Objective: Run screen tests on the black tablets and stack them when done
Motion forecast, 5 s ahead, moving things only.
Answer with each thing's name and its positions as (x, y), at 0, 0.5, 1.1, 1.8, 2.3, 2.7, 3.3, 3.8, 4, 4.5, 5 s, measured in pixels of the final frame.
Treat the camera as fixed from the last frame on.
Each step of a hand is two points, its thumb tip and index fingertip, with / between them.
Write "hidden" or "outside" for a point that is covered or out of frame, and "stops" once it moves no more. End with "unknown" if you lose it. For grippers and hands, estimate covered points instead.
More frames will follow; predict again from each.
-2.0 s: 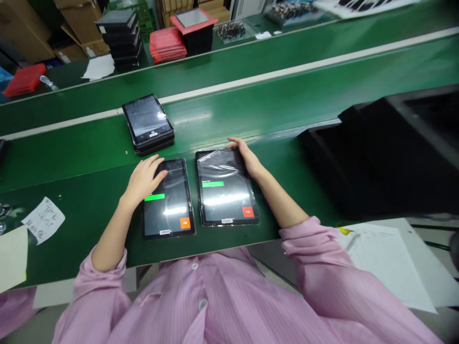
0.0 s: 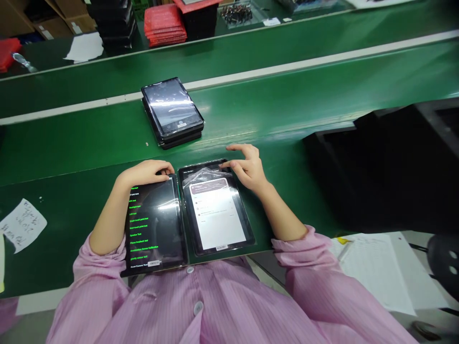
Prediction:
left hand: (169, 178)/(172, 175) (157, 180)/(162, 173) (145, 209)/(159, 170) (145, 221)/(160, 174) (161, 210)/(163, 172) (161, 208)/(169, 187) (157, 202)/(163, 183) (181, 161)/(175, 176) (176, 159)/(168, 176) (181, 170)/(178, 168) (180, 173)/(175, 176)
right hand: (230, 162)/(218, 167) (232, 161)/(221, 166) (232, 162)/(222, 166) (232, 161)/(223, 167) (233, 159)/(223, 164) (231, 160)/(220, 164) (237, 156)/(223, 163) (234, 147)/(227, 153) (228, 150)/(225, 160) (227, 153)/(227, 164) (244, 148)/(227, 155)

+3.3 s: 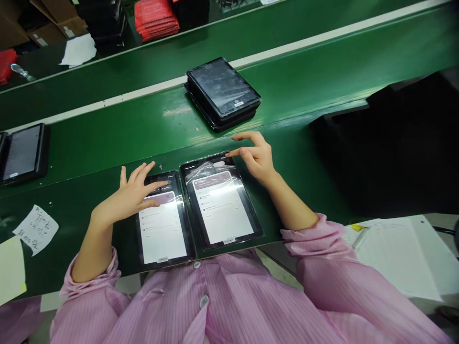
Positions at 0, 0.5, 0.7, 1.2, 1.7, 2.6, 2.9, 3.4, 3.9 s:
left hand: (161, 200)/(166, 181) (182, 158)/(178, 174) (177, 156)/(171, 174) (182, 166)/(180, 165) (182, 170)/(178, 173) (173, 176)/(176, 164) (166, 178)/(175, 160) (162, 188)/(169, 157) (166, 208)/(173, 170)
right hand: (240, 148)/(225, 156) (236, 139)/(229, 146) (230, 142)/(228, 153) (230, 146)/(230, 157) (247, 138)/(229, 147) (228, 149)/(217, 156) (223, 163)/(220, 169) (218, 181)/(217, 184) (257, 183)/(235, 182)

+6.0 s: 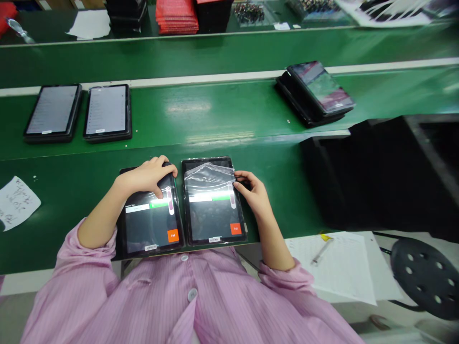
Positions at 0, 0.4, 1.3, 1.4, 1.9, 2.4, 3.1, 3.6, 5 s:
left hand: (161, 195)/(173, 178) (163, 192)/(173, 170) (123, 225)/(114, 194) (126, 229)/(115, 196) (130, 236)/(118, 200) (132, 239)/(119, 201) (131, 241)/(120, 205) (132, 241)/(120, 205) (188, 192)/(186, 170)
right hand: (233, 183)/(234, 174) (233, 182)/(234, 174) (233, 182)/(234, 174) (233, 182)/(233, 174) (239, 181)/(239, 173) (211, 250)/(204, 237) (213, 234)/(204, 233) (204, 241)/(198, 239) (232, 170)/(232, 167)

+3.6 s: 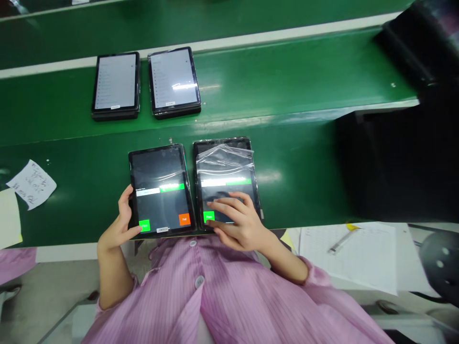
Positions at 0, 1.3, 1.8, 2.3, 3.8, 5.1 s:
black tablet: (161, 190) (162, 197) (162, 197) (176, 246) (134, 117) (134, 117)
black tablet with wrinkled film: (226, 184) (229, 190) (230, 194) (168, 201) (124, 75) (124, 75)
black tablet: (116, 83) (116, 83) (116, 83) (116, 83) (181, 66) (164, 180)
black tablet: (174, 80) (174, 80) (174, 80) (174, 80) (246, 58) (245, 177)
left hand: (143, 223)/(130, 189) (199, 176)/(197, 152) (211, 185)/(194, 168) (137, 206)/(121, 177) (153, 100)/(164, 101) (154, 223)/(148, 195)
right hand: (217, 226)/(210, 224) (249, 152)/(249, 150) (278, 181)/(264, 162) (219, 178)/(207, 154) (257, 89)/(251, 92) (234, 203)/(229, 191)

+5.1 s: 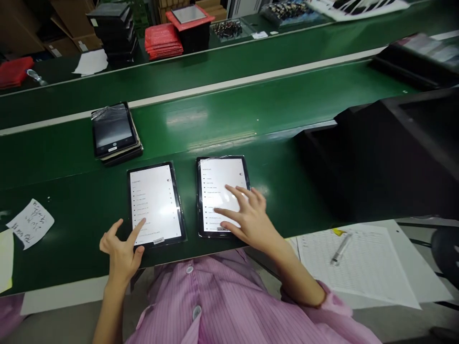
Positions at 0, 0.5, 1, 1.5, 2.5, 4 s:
left hand: (145, 248)/(141, 221) (134, 249)/(127, 216) (134, 240)/(120, 213) (142, 234)/(131, 206) (183, 194)/(183, 170) (171, 150)/(170, 165)
right hand: (219, 220)/(214, 209) (219, 226)/(211, 210) (226, 214)/(222, 196) (219, 208)/(215, 193) (224, 165)/(216, 166) (240, 149)/(224, 150)

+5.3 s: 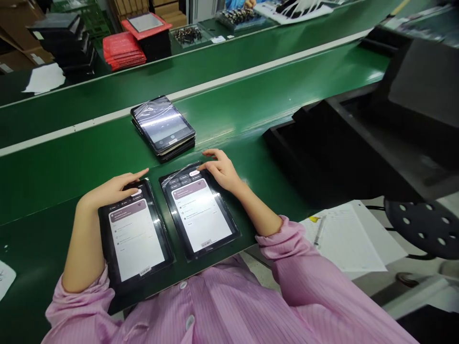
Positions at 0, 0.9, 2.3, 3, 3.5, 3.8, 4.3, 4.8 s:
left hand: (141, 188)/(147, 170) (123, 169)/(129, 162) (145, 213)/(155, 199) (148, 213)/(154, 194) (137, 213)/(143, 181) (106, 209)/(110, 198) (109, 208)/(107, 201) (111, 265)/(93, 220)
right hand: (205, 163)/(197, 170) (206, 163)/(206, 149) (212, 187)/(214, 180) (213, 186)/(212, 176) stops

